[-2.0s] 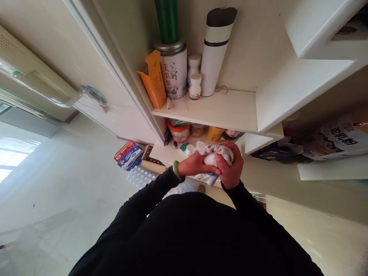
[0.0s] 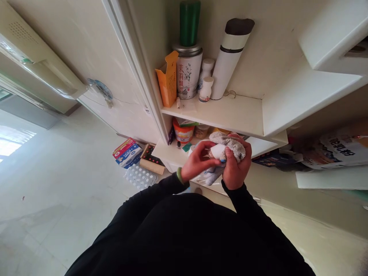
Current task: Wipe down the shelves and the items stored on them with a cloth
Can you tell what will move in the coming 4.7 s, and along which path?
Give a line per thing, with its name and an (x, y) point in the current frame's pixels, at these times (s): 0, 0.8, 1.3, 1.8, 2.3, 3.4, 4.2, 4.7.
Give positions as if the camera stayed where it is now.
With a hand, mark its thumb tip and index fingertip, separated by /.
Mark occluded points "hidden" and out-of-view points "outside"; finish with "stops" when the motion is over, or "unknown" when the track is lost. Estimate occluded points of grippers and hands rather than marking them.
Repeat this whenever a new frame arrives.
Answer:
grey cloth with blue trim: (232, 146) (220, 160) (215, 159) (211, 168) (213, 155) (233, 187) (232, 180) (228, 183)
white egg-shaped container: (219, 153) (216, 153) (210, 145) (205, 151) (207, 157) (211, 157) stops
left hand: (221, 160)/(214, 147) (213, 161)/(208, 148) (211, 154)/(202, 144) (214, 160)/(203, 147) (210, 163)/(208, 149) (210, 163)/(211, 153) (196, 145)/(199, 140) (187, 120)/(188, 112)
right hand: (225, 149)/(231, 143) (237, 143)/(228, 139) (217, 153)/(219, 143) (215, 169)/(210, 161) (215, 157)/(211, 144) (246, 173)/(239, 179) (245, 166)/(237, 169) (243, 167)/(236, 173)

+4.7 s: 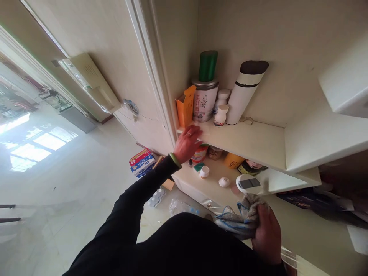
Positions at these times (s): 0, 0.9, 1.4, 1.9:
small clear plastic bag: hidden hidden (183, 158) (193, 175)
left hand: (201, 141)/(203, 133) (198, 130)/(199, 129) (178, 160)/(179, 161) (187, 177)/(191, 177)
right hand: (260, 203)/(252, 208) (255, 201)/(246, 201) (256, 203)/(250, 203) (252, 200)/(246, 202)

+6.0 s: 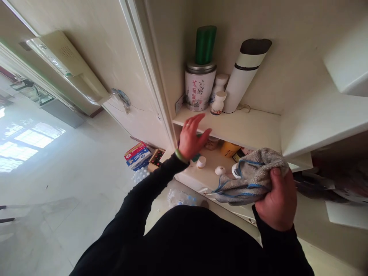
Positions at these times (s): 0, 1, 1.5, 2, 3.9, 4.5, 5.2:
grey cloth with blue trim: (253, 177) (257, 165) (236, 190) (231, 178) hidden (233, 186) (249, 176)
small white bottle with label: (218, 103) (241, 160) (228, 178) (219, 179) (228, 173) (231, 174) (231, 173)
left hand: (209, 129)/(204, 116) (236, 171)/(238, 155) (225, 181)/(229, 179) (217, 169)/(227, 181) (234, 184)/(227, 167) (241, 187)/(232, 166) (233, 185)/(228, 166)
right hand: (263, 172)/(263, 162) (276, 163)/(261, 145) (244, 165)/(236, 169) (245, 169)/(232, 158) unknown

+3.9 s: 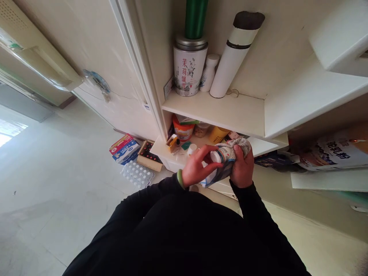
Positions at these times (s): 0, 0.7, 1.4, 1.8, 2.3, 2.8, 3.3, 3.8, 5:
grey cloth with blue trim: hidden (223, 168) (238, 157) (235, 158) (230, 157) (221, 160) (221, 171) (228, 178) (230, 181)
small white bottle with label: (220, 156) (223, 156) (223, 155) (221, 156) (217, 154) (211, 157) (211, 164) (194, 162) (201, 156)
left hand: (226, 165)/(218, 151) (232, 167)/(223, 149) (225, 166)/(219, 150) (226, 166)/(218, 149) (220, 160)/(215, 148) (219, 163)/(211, 150) (215, 174)/(212, 154) (196, 167)/(193, 159) (207, 125)/(206, 113)

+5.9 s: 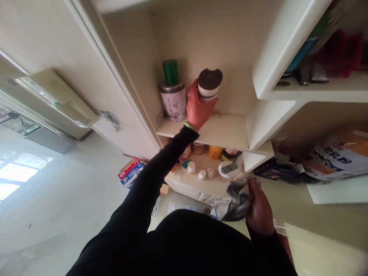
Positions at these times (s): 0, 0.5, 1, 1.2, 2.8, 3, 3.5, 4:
grey cloth with blue trim: (234, 201) (250, 205) (248, 210) (244, 194) (263, 185) (262, 181) (280, 192) (265, 186)
tall white thermos with brown lid: (208, 89) (200, 153) (217, 185) (218, 185) hidden hidden (268, 191) (265, 188)
left hand: (217, 95)/(198, 79) (208, 172)/(190, 135) (222, 195)/(216, 176) (223, 194)/(218, 176) unknown
right hand: (246, 186)/(244, 183) (264, 192)/(256, 190) (257, 207)/(258, 204) (259, 192)/(257, 184) (266, 187)/(273, 176) (256, 182)/(261, 174) (285, 184)/(283, 179) (269, 189)/(280, 179)

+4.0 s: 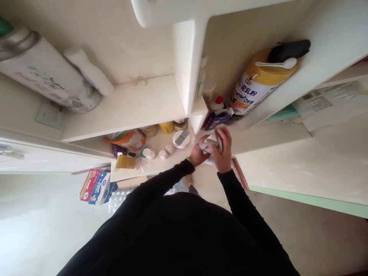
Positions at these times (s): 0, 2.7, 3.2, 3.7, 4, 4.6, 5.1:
grey cloth with blue trim: (211, 143) (216, 157) (227, 154) (226, 153) (218, 170) (215, 169) (206, 172)
tall white thermos with brown lid: (212, 143) (208, 143) (224, 138) (231, 138) (232, 140) (243, 137) (208, 139)
left hand: (212, 150)/(210, 136) (209, 154)/(205, 138) (224, 167)/(218, 140) (223, 168)/(217, 139) (221, 168)/(219, 147) (216, 172)/(214, 150) (229, 145)/(200, 103)
right hand: (213, 144)/(219, 130) (234, 147)/(217, 139) (218, 137)/(234, 122) (222, 141)/(235, 125) (230, 148)/(230, 132) (224, 153)/(227, 139) (193, 156)/(217, 134)

